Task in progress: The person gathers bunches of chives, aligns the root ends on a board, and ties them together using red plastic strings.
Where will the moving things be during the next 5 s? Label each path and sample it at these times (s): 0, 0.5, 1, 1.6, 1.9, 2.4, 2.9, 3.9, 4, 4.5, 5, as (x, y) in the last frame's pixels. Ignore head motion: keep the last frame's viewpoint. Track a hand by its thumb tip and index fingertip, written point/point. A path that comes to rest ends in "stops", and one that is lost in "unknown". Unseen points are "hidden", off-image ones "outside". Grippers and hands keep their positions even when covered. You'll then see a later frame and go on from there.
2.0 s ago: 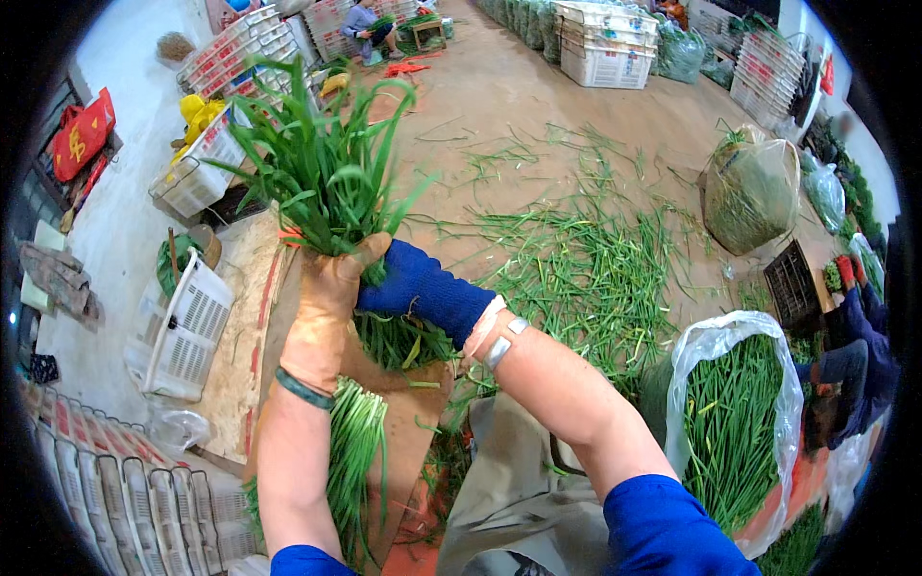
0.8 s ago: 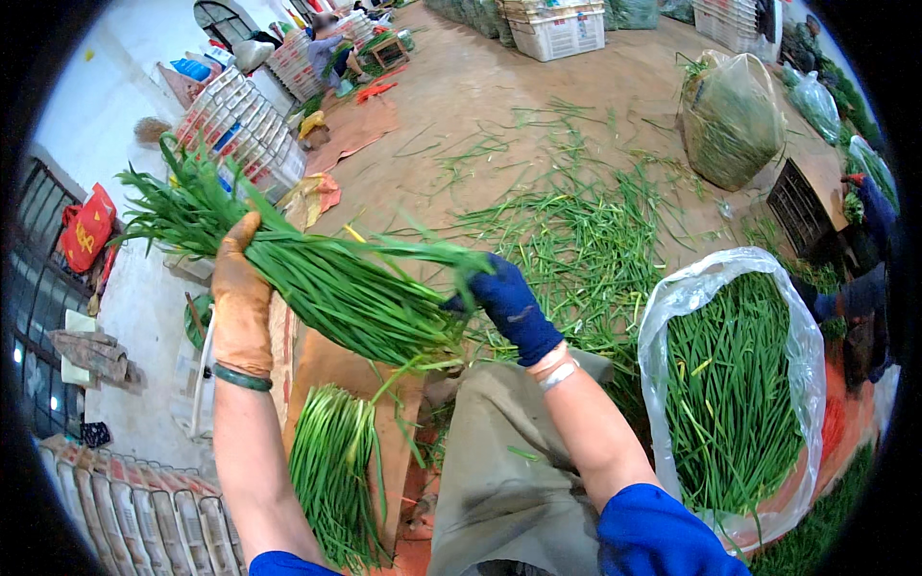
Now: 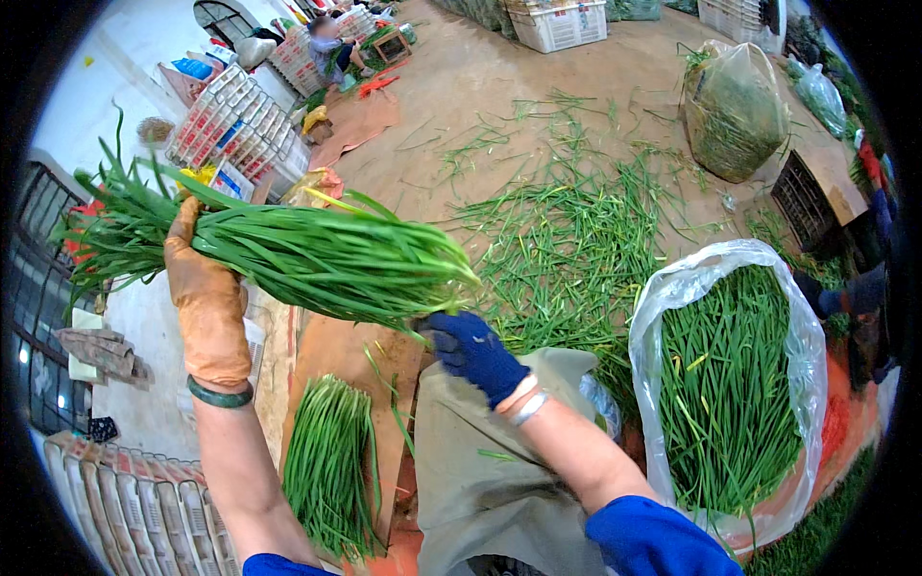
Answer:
bunch of green chives: (295, 255) (294, 286) (300, 315) (327, 352) (332, 397) (406, 419) (404, 401) (433, 439) (432, 439) (428, 440) (411, 438)
left hand: (199, 211)/(204, 194) (173, 261)/(188, 243) (221, 297)/(222, 270) (248, 337)/(241, 281) (253, 393)/(239, 348) (304, 447)/(310, 419) (312, 426)/(319, 420) (338, 446)/(346, 429) (337, 445)/(347, 428) (330, 450)/(339, 447) (322, 448)/(309, 436)
right hand: (447, 333)/(429, 326) (484, 316)/(487, 322) (445, 336)/(448, 339) (442, 315)/(444, 289) (524, 315)/(540, 278) (359, 462)/(332, 424) (495, 362)/(503, 308) (544, 410)/(559, 394) (525, 412)/(535, 402) (542, 393)/(540, 393) (491, 375)/(497, 374)

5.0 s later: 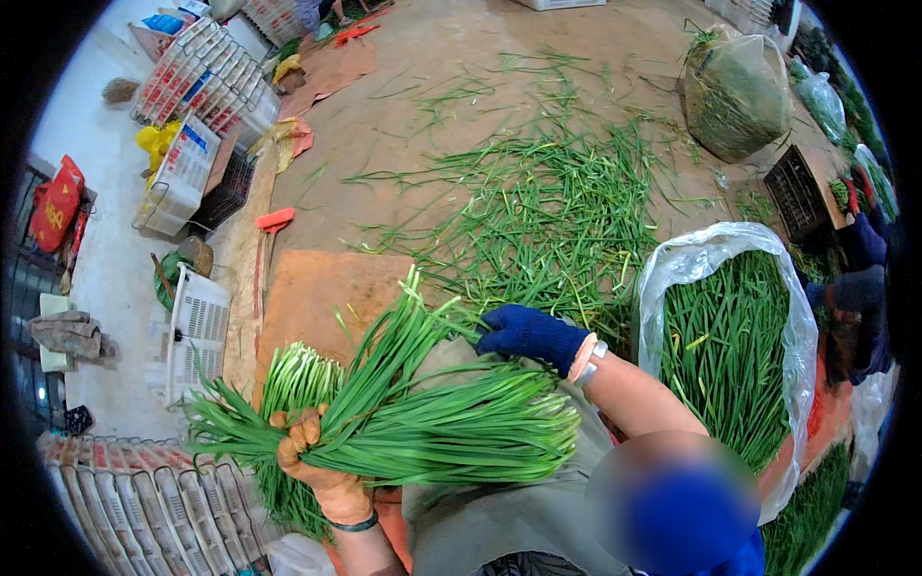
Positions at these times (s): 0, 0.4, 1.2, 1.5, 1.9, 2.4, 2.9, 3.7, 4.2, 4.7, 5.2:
bunch of green chives: (396, 420) (389, 429) (399, 440) (408, 439) (414, 435) (413, 433) (419, 431) (408, 403) (412, 403) (416, 381) (414, 375)
left hand: (296, 438)/(281, 424) (254, 451)/(243, 454) (281, 440)/(289, 449) (295, 450)/(305, 461) (319, 468)/(326, 469) (315, 477)/(319, 467) (325, 472)/(332, 476) (310, 458)/(318, 456) (321, 457)/(328, 451) (326, 446)/(339, 445) (329, 447)/(344, 429)
right hand: (481, 345)/(486, 343) (586, 288)/(586, 276) (503, 406)/(465, 347) (510, 399)/(485, 335) (481, 353)/(463, 302) (463, 365)/(458, 358) (501, 374)/(470, 333) (564, 214)/(551, 214) (476, 338)/(474, 328) (580, 302)/(570, 325) (650, 251)/(637, 239)

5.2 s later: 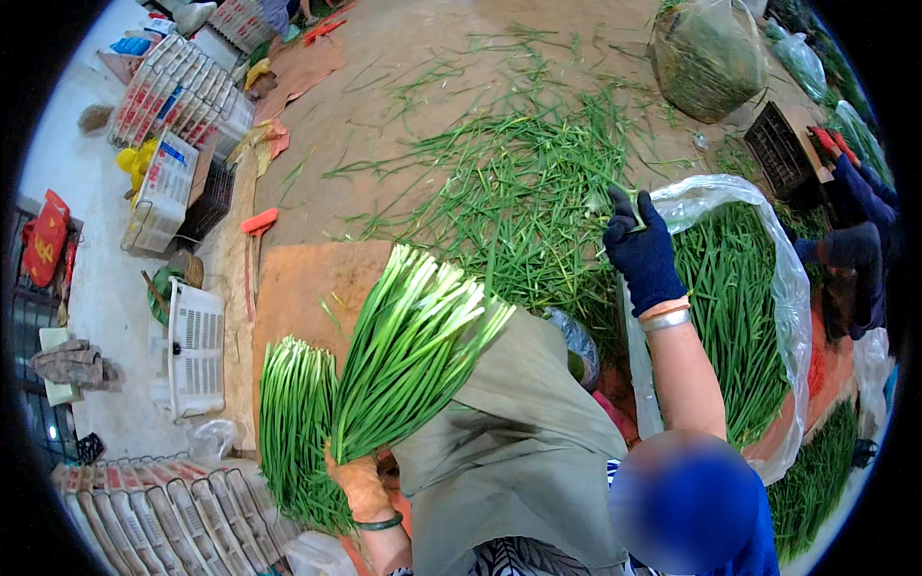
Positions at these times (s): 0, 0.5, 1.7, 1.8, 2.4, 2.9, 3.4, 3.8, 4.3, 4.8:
left hand: (327, 439)/(339, 420) (326, 442)/(338, 422) (338, 435)/(347, 418) (341, 435)/(351, 419) (342, 436)/(353, 418) (326, 442)/(336, 441) (328, 437)/(335, 439) (328, 437)/(334, 437) (323, 446)/(327, 443) (329, 439)/(336, 436)
right hand: (613, 210)/(600, 200) (491, 330)/(488, 339) (440, 392)/(441, 386) (438, 403)/(438, 395) (390, 429)/(378, 417) (468, 449)/(446, 430) (562, 248)/(561, 209) (450, 354)/(448, 314) (446, 362)/(434, 342) (602, 196)/(605, 173)

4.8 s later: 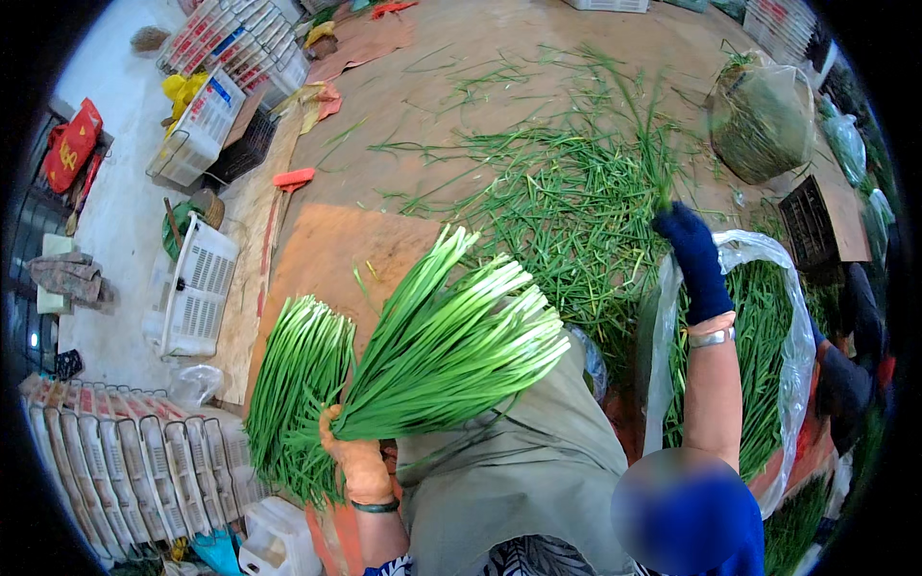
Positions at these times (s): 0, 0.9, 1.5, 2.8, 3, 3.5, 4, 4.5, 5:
bunch of green chives: (429, 360) (425, 364) (419, 368) (416, 364) (407, 373) (404, 368) (412, 374) (419, 370) (391, 347)
left hand: (329, 409)/(337, 408) (316, 418)/(327, 413) (319, 421)/(327, 406) (323, 419)/(332, 409) (325, 416)/(338, 400) (314, 416)/(330, 394) (302, 419)/(315, 418) (308, 416)/(320, 408) (265, 335)/(268, 313)
right hand: (657, 227)/(663, 207) (556, 305)/(565, 303) (550, 369)/(552, 360) (542, 342)/(551, 295) (515, 423)/(502, 404) (503, 338)/(502, 317) (548, 319)/(547, 313) (520, 346)/(540, 336) (588, 268)/(602, 233)

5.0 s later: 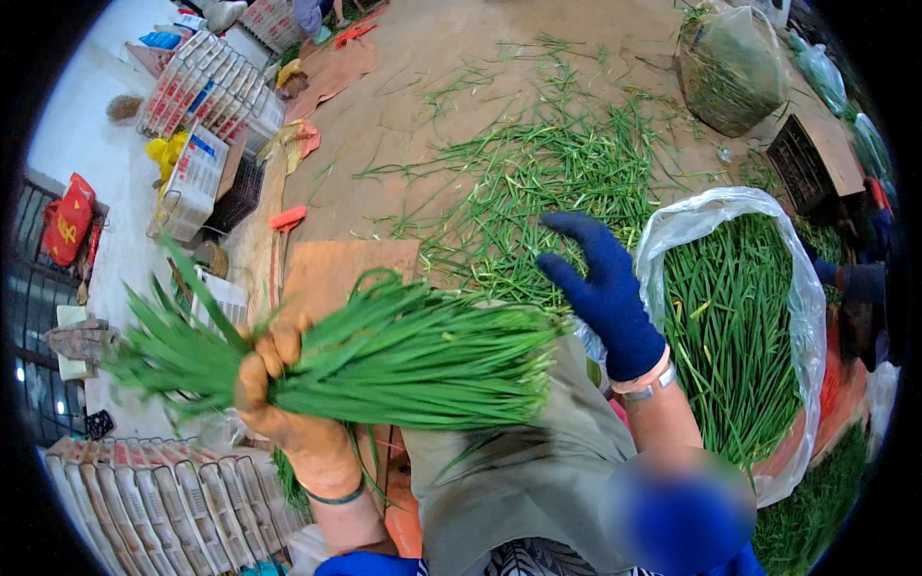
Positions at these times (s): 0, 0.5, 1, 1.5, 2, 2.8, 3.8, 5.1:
bunch of green chives: (360, 363) (471, 292) (440, 386) (451, 391) (467, 382) (465, 384) (462, 381) (455, 377)
left hand: (252, 364)/(253, 346) (376, 374)/(398, 347) (387, 496)/(409, 498) (400, 503)/(413, 500) (404, 510)/(428, 505) (406, 502)/(420, 503) (384, 513)/(412, 504) (403, 497)/(419, 498)
right hand: (550, 260)/(559, 222) (705, 212)/(690, 194) (513, 329)/(522, 297) (487, 324)/(488, 311) (488, 258)/(494, 237) (536, 289)/(548, 269) (548, 265)/(519, 221) (542, 349)/(548, 369)

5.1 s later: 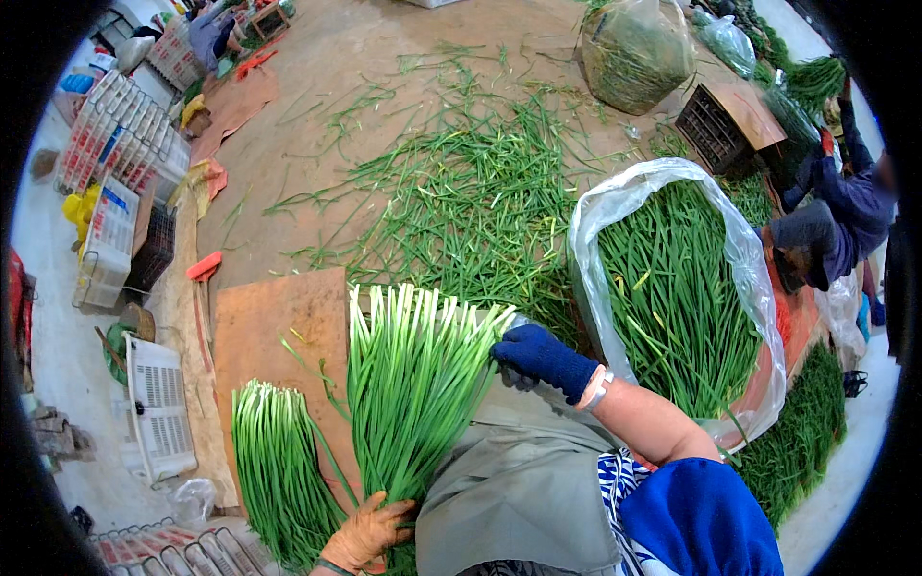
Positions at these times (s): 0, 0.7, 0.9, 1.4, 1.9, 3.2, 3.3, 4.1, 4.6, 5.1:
bunch of green chives: (411, 400) (411, 398) (414, 391) (328, 322) (182, 165) (322, 387) (327, 385) (319, 382) stops
left hand: (397, 534)/(412, 530) (397, 537)/(416, 530) (397, 539)/(414, 522) (361, 429)/(374, 411) (349, 317)/(368, 294) (369, 464)/(395, 420) (376, 455)/(403, 417) (381, 448)/(409, 404) (372, 447)/(402, 396) (377, 446)/(414, 397)
right hand: (495, 352)/(505, 370) (542, 232)/(550, 229) (529, 274)/(536, 229) (414, 412)/(361, 311) (233, 314)/(214, 249) (420, 387)/(414, 368) (424, 406)/(418, 385) (410, 382)/(402, 362) (424, 401)/(410, 370) (436, 450)/(390, 426)

